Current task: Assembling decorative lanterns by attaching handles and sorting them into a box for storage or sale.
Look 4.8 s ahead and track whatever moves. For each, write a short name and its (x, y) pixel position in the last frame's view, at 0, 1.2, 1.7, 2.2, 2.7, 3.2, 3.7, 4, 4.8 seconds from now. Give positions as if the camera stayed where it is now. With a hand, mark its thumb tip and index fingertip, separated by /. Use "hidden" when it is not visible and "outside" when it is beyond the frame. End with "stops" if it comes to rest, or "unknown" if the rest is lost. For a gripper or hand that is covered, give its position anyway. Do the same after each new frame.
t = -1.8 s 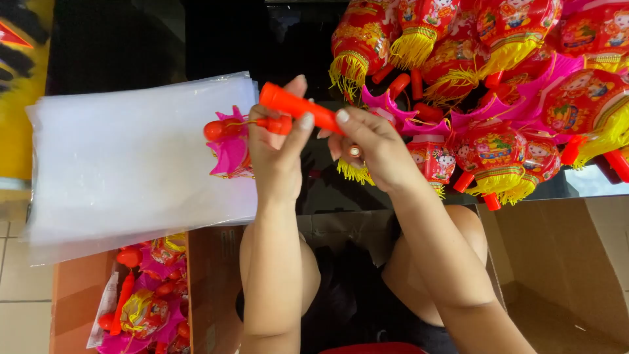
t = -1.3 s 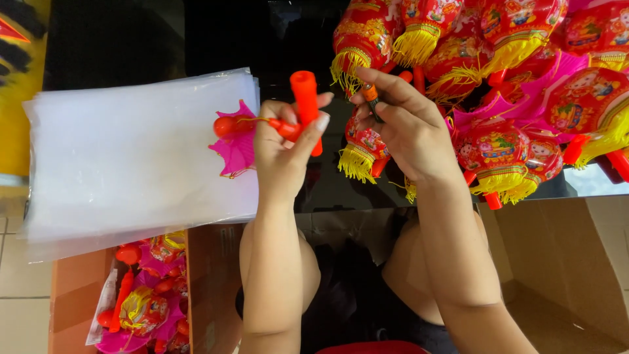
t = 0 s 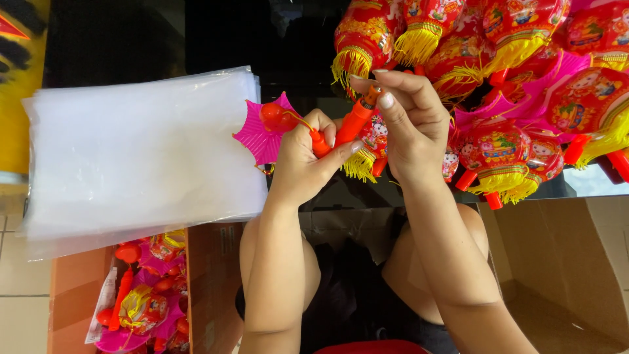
red lantern with pink roof: (265, 136) (228, 135) (228, 141) (227, 133) (227, 131) (230, 131) (231, 132) (234, 132) (293, 119)
red plastic handle tube: (354, 123) (301, 134) (315, 127) (303, 127) (306, 129) (315, 131) (317, 133) (311, 126) (370, 119)
left hand: (357, 145)/(329, 148) (228, 104)/(253, 99) (244, 102)/(251, 84) (246, 101)/(249, 85) (253, 103)/(257, 87) (258, 104)/(263, 87) (261, 105)/(266, 87) (269, 105)/(273, 87) (302, 129)/(292, 108)
right hand: (381, 94)/(378, 74) (326, 153)/(313, 141) (329, 145)/(323, 125) (328, 144)/(318, 125) (319, 144)/(317, 131) (316, 155)/(319, 119) (308, 160)/(316, 112) (326, 138)/(307, 125) (364, 139)/(359, 109)

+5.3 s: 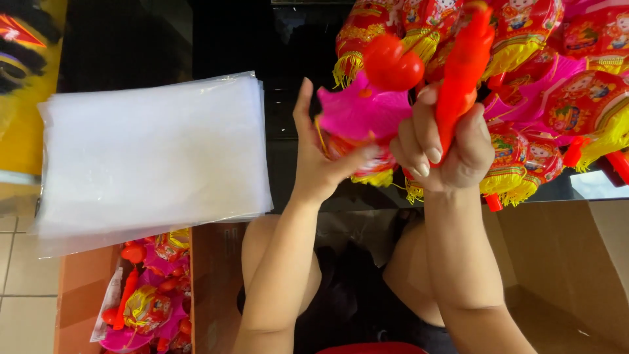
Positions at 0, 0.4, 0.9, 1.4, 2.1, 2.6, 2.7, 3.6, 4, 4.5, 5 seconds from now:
red lantern with pink roof: (362, 128) (282, 124) (288, 121) (290, 122) (294, 125) (292, 126) (292, 126) (296, 126) (294, 125) (285, 134) (243, 122)
red plastic handle tube: (454, 98) (370, 104) (360, 110) (361, 111) (366, 110) (364, 112) (364, 112) (367, 113) (361, 104) (328, 113) (302, 125)
left hand: (372, 153)/(313, 82) (241, 115)/(254, 100) (251, 96)/(263, 99) (254, 101)/(264, 106) (256, 104)/(267, 102) (254, 103)/(268, 101) (254, 105)/(267, 104) (259, 103)/(270, 102) (292, 99)/(253, 87) (286, 105)/(255, 80) (256, 102)/(272, 83)
right hand: (476, 111)/(422, 95) (386, 92)/(348, 94) (370, 97)/(342, 111) (373, 100)/(341, 114) (381, 92)/(349, 119) (377, 98)/(343, 115) (377, 98)/(344, 116) (381, 97)/(351, 124) (359, 115)/(351, 101) (329, 126)/(319, 106) (324, 130)/(318, 156)

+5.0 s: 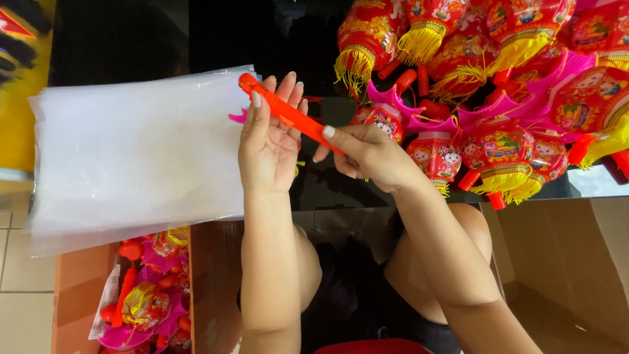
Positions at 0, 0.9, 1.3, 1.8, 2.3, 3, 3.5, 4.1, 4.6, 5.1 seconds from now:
red lantern with pink roof: (242, 120) (239, 142) (239, 142) (239, 142) (239, 143) (239, 143) (238, 140) (255, 138) (264, 148) (273, 152)
red plastic handle tube: (303, 123) (309, 116) (312, 115) (314, 115) (316, 114) (316, 114) (318, 123) (322, 185) (350, 137) (346, 146)
black and copper battery: hidden hidden hidden hidden hidden hidden hidden (295, 141) (308, 144) (324, 145)
left hand: (255, 99)/(272, 79) (239, 102)/(255, 79) (245, 100)/(259, 79) (244, 101)/(259, 78) (241, 101)/(256, 79) (244, 103)/(256, 80) (241, 103)/(259, 82) (266, 103)/(286, 87) (284, 100)/(306, 85) (300, 106)/(327, 93)
right hand: (326, 128)/(319, 156) (326, 133)/(331, 116) (332, 123)/(330, 122) (331, 125)/(327, 121) (338, 122)/(324, 115) (335, 124)/(330, 110) (329, 139)/(335, 120) (326, 208)/(323, 193) (319, 147)/(325, 126) (335, 166)/(325, 143)

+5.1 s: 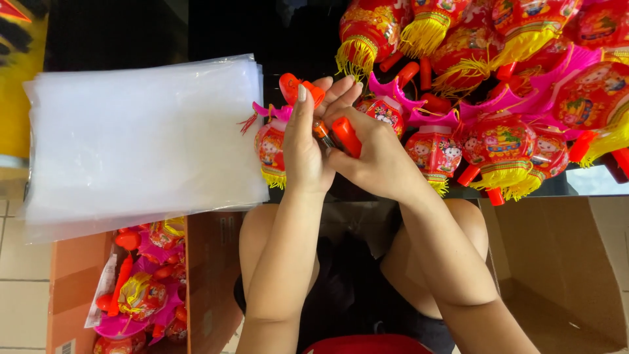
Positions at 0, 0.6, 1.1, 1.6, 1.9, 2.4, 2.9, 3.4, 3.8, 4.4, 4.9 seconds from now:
red lantern with pink roof: (272, 141) (225, 180) (177, 246) (104, 348) stops
red plastic handle tube: (346, 136) (423, 127) (511, 109) (532, 107) (526, 106) (526, 97) (504, 100) (445, 124) (395, 151) (427, 144) (429, 140)
black and copper battery: (324, 135) (400, 93) (511, 64) (540, 61) (533, 60) (532, 53) (499, 61) (411, 124) (351, 171) (399, 156) (405, 153)
red lantern with pink roof and handle: (381, 114) (381, 114) (381, 114) (381, 114) (381, 114) (383, 113) (339, 114) (303, 124) (242, 82) (242, 66) (260, 61)
left hand: (300, 94)/(328, 81) (158, 268)/(190, 240) unknown
right hand: (334, 156)/(325, 132) (404, 107)/(398, 65) (511, 76)/(518, 30) (547, 70)/(549, 28) (543, 69)/(543, 26) (535, 68)/(532, 29) (502, 70)/(503, 27) (416, 131)/(401, 116) (364, 179)/(346, 172) (411, 158)/(383, 157) (419, 154)/(392, 150)

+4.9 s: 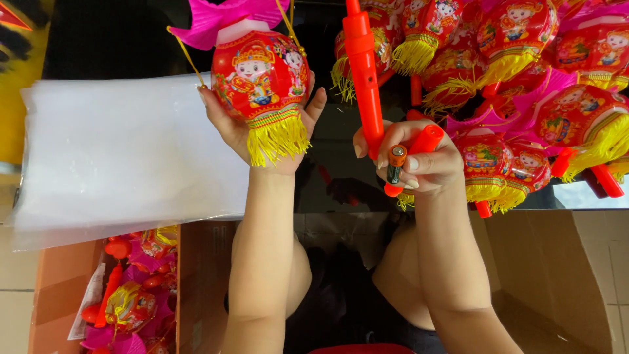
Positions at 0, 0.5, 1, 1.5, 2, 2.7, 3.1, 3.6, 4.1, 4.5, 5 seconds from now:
red plastic handle tube: (418, 152) (426, 144) (382, 152) (375, 160) (375, 155) (325, 159) (330, 167) (360, 142) stops
black and copper battery: (395, 164) (404, 148) (347, 154) (341, 168) (329, 163) (268, 219) (241, 264) (256, 235) (249, 234) (252, 232) (258, 238)
red lantern with pink roof and handle: (260, 75) (297, 90) (291, 121) (257, 106) (255, 108) (261, 116) stops
red lantern with yellow tassel: (157, 242) (157, 242) (157, 242) (157, 242) (157, 242) (157, 242) (157, 242) (157, 242) (146, 252) (28, 314) (99, 283)
left hand: (204, 92)/(266, 55) (308, 99)/(299, 67) (310, 141)/(269, 112) (305, 90)/(325, 68) (298, 84)/(321, 74) (60, 305)/(46, 301) (143, 341)/outside (157, 287)/(107, 277) (164, 266)/(126, 249) (29, 328)/(10, 318) (101, 292)/(49, 300)
right hand: (409, 165)/(383, 161) (414, 149)/(390, 143) (351, 154)/(345, 152) (347, 168)/(337, 167) (345, 157)/(337, 159) (318, 170)/(333, 161) (319, 181)/(329, 171) (342, 152)/(349, 145) stops

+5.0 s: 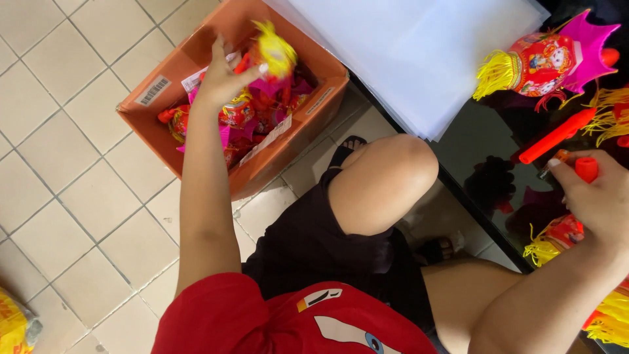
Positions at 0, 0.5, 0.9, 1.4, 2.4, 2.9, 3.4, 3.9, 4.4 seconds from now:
red lantern with pink roof: (226, 146) (226, 146) (226, 146) (216, 146) (362, 174) (348, 208) (353, 206) (363, 243) (376, 250)
red plastic handle tube: (586, 168) (589, 170) (589, 167) (588, 166) (561, 153) (589, 156) (543, 222) (550, 202) (555, 220)
red lantern with yellow tassel: (267, 61) (290, 88) stops
red lantern with yellow tassel: (237, 109) (232, 100) (214, 98) (259, 120) stops
left hand: (265, 69)/(220, 35) (256, 105)/(221, 74) (213, 76)/(193, 79) (208, 114)/(186, 121) (240, 116)/(248, 103) (413, 235)/(445, 232) (447, 241)/(475, 202) (416, 202)/(422, 186) (415, 200)/(425, 190)
right hand: (555, 158)/(564, 162) (555, 158)/(564, 162) (555, 156)/(565, 160) (554, 156)/(567, 157) (547, 153)/(572, 156) (568, 150)/(565, 147) (498, 234)/(482, 200) (539, 215)/(530, 180) (557, 240)/(594, 214)

